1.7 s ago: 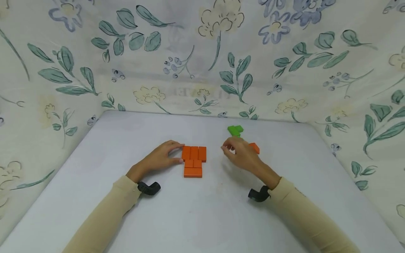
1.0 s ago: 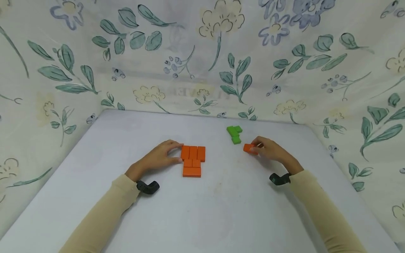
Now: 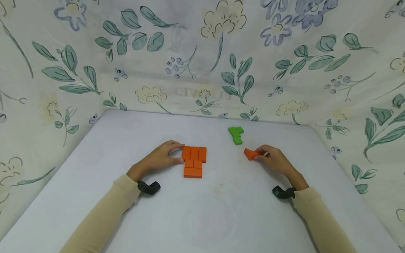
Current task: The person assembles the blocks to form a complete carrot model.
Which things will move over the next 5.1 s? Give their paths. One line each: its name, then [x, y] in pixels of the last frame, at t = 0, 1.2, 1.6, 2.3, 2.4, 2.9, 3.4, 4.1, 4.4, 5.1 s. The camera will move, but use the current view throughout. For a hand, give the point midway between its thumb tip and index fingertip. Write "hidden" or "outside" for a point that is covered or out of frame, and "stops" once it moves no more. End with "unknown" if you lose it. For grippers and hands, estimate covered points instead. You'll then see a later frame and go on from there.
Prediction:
orange triangular block: [251, 154] [227, 157] [217, 162] [193, 175] [193, 175] [192, 178] stops
right hand: [252, 155] [230, 159] [219, 164] [196, 177] [195, 178] [194, 178] [193, 178] [217, 145] [234, 133] [234, 136]

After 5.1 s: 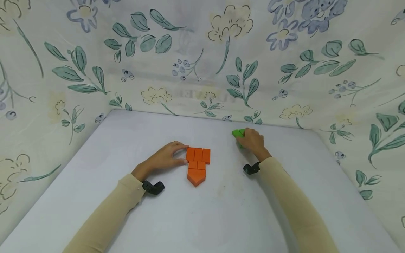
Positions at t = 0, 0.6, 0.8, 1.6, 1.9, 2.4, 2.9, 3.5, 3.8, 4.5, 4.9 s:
green rectangular block: [239, 134] [227, 128] [221, 129] [202, 140] [199, 144] stops
right hand: [238, 138] [225, 130] [219, 130] [200, 141] [197, 144] [198, 145] [197, 145] [200, 142] [221, 135] [242, 143] [241, 144]

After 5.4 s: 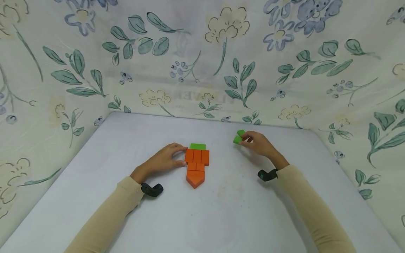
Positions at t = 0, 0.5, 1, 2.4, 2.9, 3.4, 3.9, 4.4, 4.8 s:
small green square block: [238, 140] [228, 138] [216, 138] [208, 143] stops
right hand: [236, 141] [226, 139] [214, 139] [206, 145] [206, 144] [206, 144] [213, 137] [240, 131] [241, 136]

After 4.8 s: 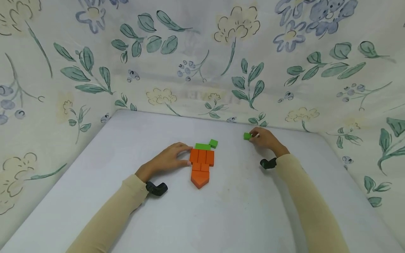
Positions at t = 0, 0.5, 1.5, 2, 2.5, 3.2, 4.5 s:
small green square block: [247, 136] [248, 137] [207, 131] [199, 137] [196, 140] [194, 141] [193, 141]
right hand: [246, 137] [247, 137] [205, 132] [197, 138] [194, 140] stops

